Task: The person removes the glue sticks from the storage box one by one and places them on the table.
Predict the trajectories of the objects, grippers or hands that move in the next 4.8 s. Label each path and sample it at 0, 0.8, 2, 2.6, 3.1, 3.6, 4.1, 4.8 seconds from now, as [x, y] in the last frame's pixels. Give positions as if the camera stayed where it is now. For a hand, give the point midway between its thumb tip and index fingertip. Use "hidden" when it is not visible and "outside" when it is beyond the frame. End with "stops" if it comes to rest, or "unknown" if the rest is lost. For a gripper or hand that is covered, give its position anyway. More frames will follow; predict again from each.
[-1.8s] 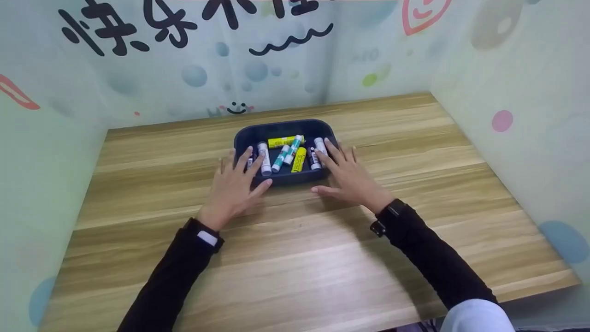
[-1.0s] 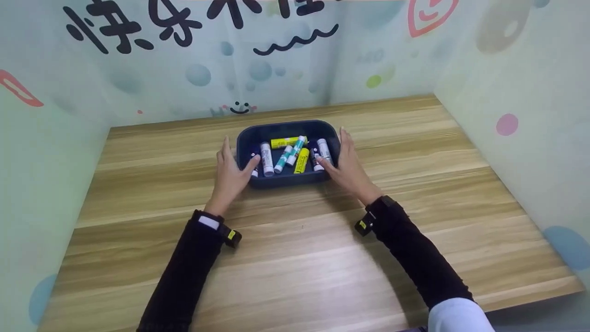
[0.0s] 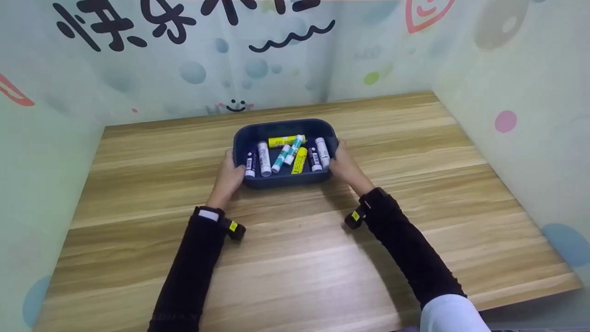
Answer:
dark blue storage box: [285, 153] [290, 168] [296, 182] stops
white glue stick: [323, 151] [328, 166] [335, 181] [335, 181] [331, 172] [331, 173] [324, 189] [326, 175]
navy glue stick: [313, 158] [319, 173] [324, 185] stops
yellow glue stick: [299, 160] [304, 176] [307, 188] stops
teal and white glue stick: [293, 149] [298, 164] [304, 173] stops
navy glue stick: [251, 162] [254, 179] [257, 193] stops
left hand: [238, 151] [240, 167] [245, 184] stops
right hand: [334, 143] [339, 159] [347, 171] [334, 151] [327, 177] [326, 179] [316, 186] [327, 166]

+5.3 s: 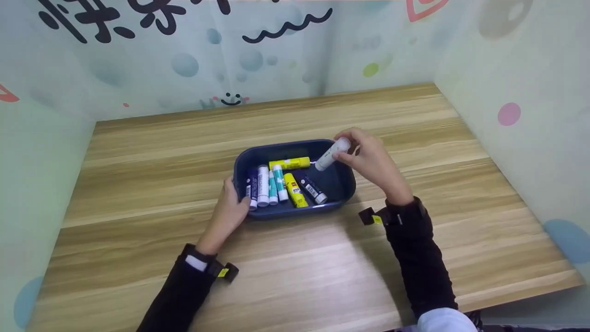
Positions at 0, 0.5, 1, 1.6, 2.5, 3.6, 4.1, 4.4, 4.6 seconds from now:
white glue stick: [333, 154] [359, 138] [382, 152] [383, 173] hidden [382, 174] stops
navy glue stick: [313, 189] [313, 189] [313, 189] [313, 189] [313, 189] [312, 179] [310, 172] [318, 171] [322, 168]
right hand: [335, 140] [363, 121] [376, 129] [372, 156] [338, 143] [321, 181] [318, 165] [321, 160] [325, 157]

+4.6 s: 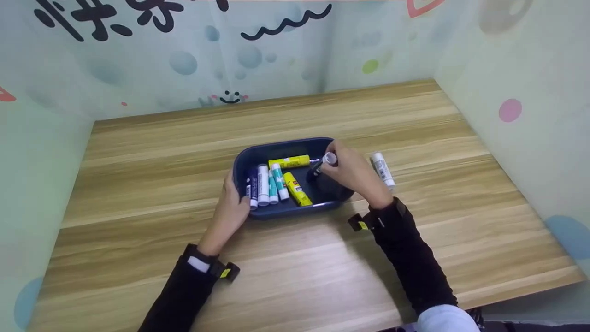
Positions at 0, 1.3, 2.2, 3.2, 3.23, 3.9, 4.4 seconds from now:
navy glue stick: [322, 165] [383, 137] [399, 147] [393, 166] stops
right hand: [325, 154] [390, 124] [404, 135] [398, 173] [398, 173] [396, 148] [380, 135]

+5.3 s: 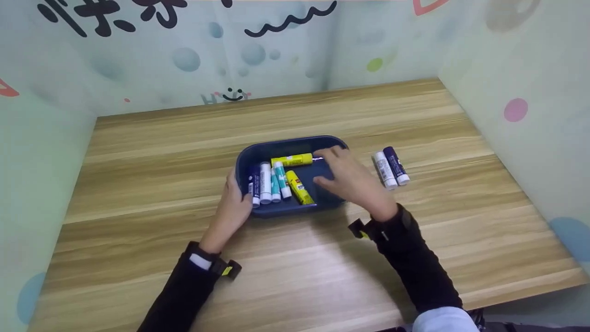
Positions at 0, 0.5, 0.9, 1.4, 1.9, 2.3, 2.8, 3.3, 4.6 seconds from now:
yellow glue stick: [299, 187] [295, 183] [296, 183] [299, 179] [306, 170] [325, 159] [372, 147] [408, 150] [405, 162]
right hand: [313, 160] [294, 178] [293, 180] [297, 181] [302, 173] [319, 157] [366, 143] [402, 143] [403, 143]

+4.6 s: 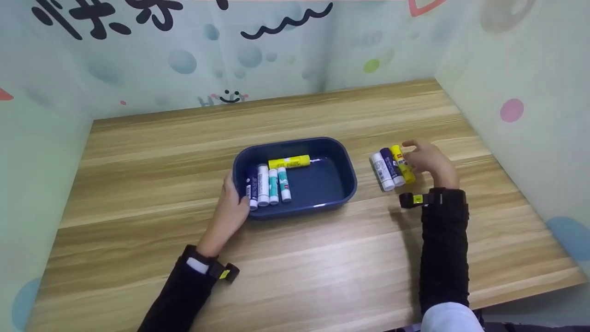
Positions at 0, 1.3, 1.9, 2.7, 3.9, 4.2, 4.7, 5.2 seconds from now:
teal and white glue stick: [284, 184] [284, 184] [285, 183] [300, 189] [392, 145] [413, 152] [410, 162] [411, 161]
right hand: [401, 144] [311, 159] [282, 186] [298, 183] [386, 132] [406, 139] [410, 148] [407, 139]

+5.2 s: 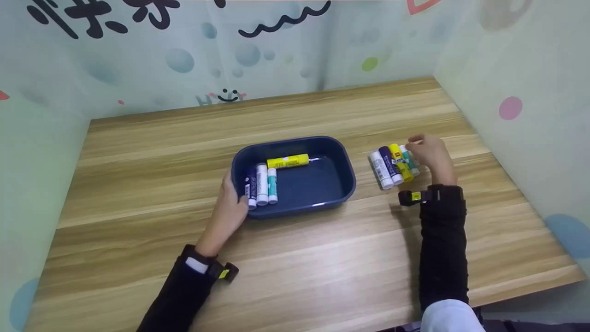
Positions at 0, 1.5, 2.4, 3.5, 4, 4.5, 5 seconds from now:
navy glue stick: [251, 186] [251, 186] [251, 186] hidden hidden [271, 175] [250, 179]
left hand: [236, 175] [236, 174] [241, 168] [262, 169] [264, 164] [275, 162] [255, 154]
right hand: [405, 137] [335, 148] [340, 150] stops

